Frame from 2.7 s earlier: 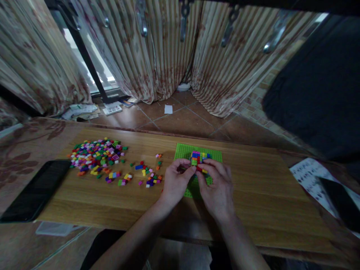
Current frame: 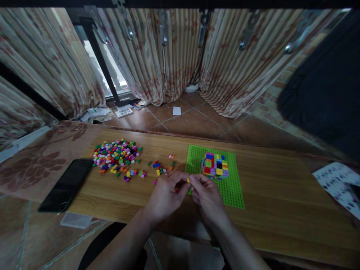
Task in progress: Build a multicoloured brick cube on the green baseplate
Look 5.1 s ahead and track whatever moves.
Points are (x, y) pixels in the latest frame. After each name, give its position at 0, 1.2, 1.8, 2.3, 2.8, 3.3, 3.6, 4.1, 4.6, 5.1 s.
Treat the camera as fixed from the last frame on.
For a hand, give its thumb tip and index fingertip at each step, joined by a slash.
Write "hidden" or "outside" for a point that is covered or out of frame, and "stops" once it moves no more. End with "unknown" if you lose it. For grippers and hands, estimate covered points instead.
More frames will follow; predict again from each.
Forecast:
red brick: hidden (191, 187) hidden hidden (243, 163) (243, 165) (243, 165) (243, 166) (238, 167) (234, 167)
yellow brick: (188, 180) (165, 159) (161, 158) (185, 161) hidden hidden hidden hidden hidden hidden
left hand: (189, 183)/(194, 183) (170, 162)/(166, 162) (166, 158)/(163, 158) (188, 164)/(189, 160) (213, 169)/(218, 169) (213, 169)/(218, 167) (215, 169)/(219, 167) (214, 166)/(215, 164) (211, 165)/(215, 164) (215, 172)/(218, 170)
right hand: (191, 174)/(192, 183) (177, 179)/(176, 182) (180, 173)/(176, 170) (203, 187)/(197, 187) (243, 164)/(242, 164) (243, 164)/(243, 164) (243, 168)/(245, 164) (246, 164)/(243, 164) (241, 164)/(241, 164) (233, 167)/(233, 159)

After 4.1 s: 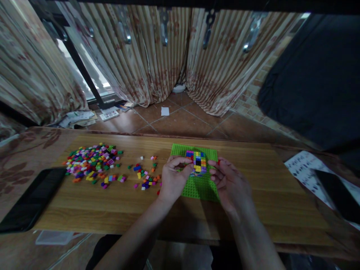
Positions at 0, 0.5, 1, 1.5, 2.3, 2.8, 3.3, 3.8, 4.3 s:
red brick: (218, 163) (213, 164) (210, 164) (204, 164) (193, 168) (195, 167) (191, 168) (190, 168) (188, 167)
left hand: (193, 165)/(193, 163) (190, 164)/(193, 163) (193, 170)/(197, 168) (185, 165)/(189, 164) (188, 168)/(192, 168) (182, 165)/(185, 165) (184, 167)/(186, 164) (188, 168)/(191, 165) (185, 166)/(187, 163)
right hand: (219, 160)/(219, 161) (215, 161)/(216, 160) (208, 164)/(210, 156) (204, 167)/(202, 162) (195, 171)/(193, 165) (196, 170)/(195, 164) (193, 170)/(190, 164) (193, 169)/(187, 162) (189, 170)/(186, 161)

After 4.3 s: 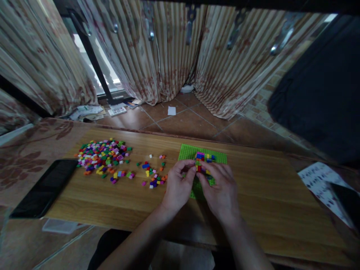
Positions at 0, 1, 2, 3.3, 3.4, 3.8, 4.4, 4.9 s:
red brick: (199, 169) (199, 169) (201, 168) (185, 180) (181, 181) hidden hidden hidden
yellow brick: hidden hidden hidden hidden hidden (188, 177) (195, 173) (199, 177)
left hand: (195, 168)/(197, 164) (200, 167)/(196, 160) (200, 168)/(197, 161) (188, 175)/(190, 169) (186, 175)/(188, 169) (189, 172)/(187, 170) (194, 170)/(192, 180) (201, 175)/(194, 182)
right hand: (200, 172)/(197, 163) (204, 172)/(200, 168) (202, 172)/(200, 165) (184, 182)/(184, 174) (183, 182)/(182, 174) (186, 181)/(187, 171) (194, 177)/(195, 169) (195, 180)/(196, 172)

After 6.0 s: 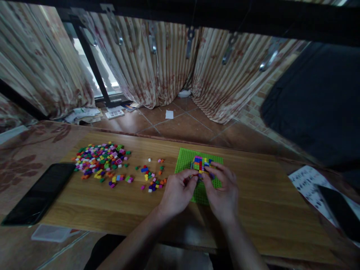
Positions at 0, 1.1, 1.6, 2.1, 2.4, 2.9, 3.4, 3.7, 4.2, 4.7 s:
red brick: hidden hidden (177, 175) (183, 178) (194, 175) (195, 177) (196, 179) (200, 174) (201, 172) hidden
left hand: (196, 177)/(202, 175) (198, 178)/(201, 174) (172, 157)/(187, 165) (177, 163)/(194, 165) (185, 168)/(191, 169) (197, 176)/(198, 182) (195, 176)/(192, 187) (192, 173)/(195, 179) (198, 174)/(201, 176) (198, 173)/(201, 177)
right hand: (205, 173)/(204, 168) (201, 168)/(211, 159) (198, 182)/(196, 176) (186, 183)/(185, 178) (196, 180)/(195, 174) (200, 178)/(197, 174) (198, 182)/(196, 177) (204, 177)/(203, 173) (204, 175)/(204, 171) (204, 169)/(212, 161)

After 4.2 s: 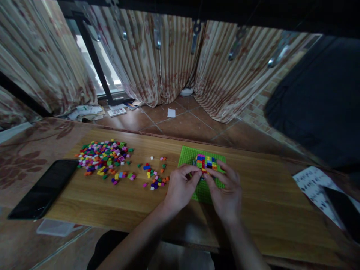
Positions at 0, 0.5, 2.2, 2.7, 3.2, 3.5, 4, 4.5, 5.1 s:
light blue brick: (121, 175) (121, 175) (121, 175) (132, 173) (145, 171) (154, 170) (178, 184) (166, 173) hidden
left hand: (200, 172)/(204, 175) (200, 172)/(204, 175) (189, 175)/(196, 172) (123, 170)/(132, 162) (120, 174)/(124, 174) (153, 174)/(157, 173) (180, 188)/(183, 188) (171, 178)/(168, 175) (113, 165)/(111, 167)
right hand: (207, 174)/(206, 170) (207, 168)/(215, 161) unknown

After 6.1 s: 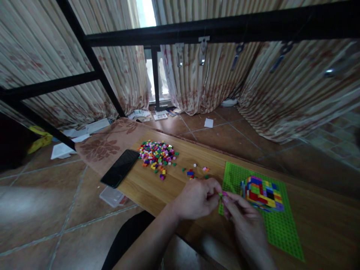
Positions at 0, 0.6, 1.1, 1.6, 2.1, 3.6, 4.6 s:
light blue brick: hidden hidden hidden (203, 191) (213, 197) (230, 206) (229, 212)
pink brick: (224, 194) (228, 195) (232, 206) hidden hidden hidden hidden
lime green brick: hidden hidden (221, 193) (210, 182) (221, 190) (232, 199) (245, 202)
left hand: (219, 201)/(222, 200) (227, 187)/(222, 207) (222, 182)/(220, 199) (210, 180)/(216, 185) (220, 187)/(224, 188) (226, 180)/(239, 191) (246, 202)/(242, 210)
right hand: (224, 197)/(221, 195) (225, 199)/(223, 193) (232, 194)/(229, 192) (211, 196)/(206, 193) (227, 198)/(227, 188) (241, 206)/(236, 197) (246, 206)/(242, 199)

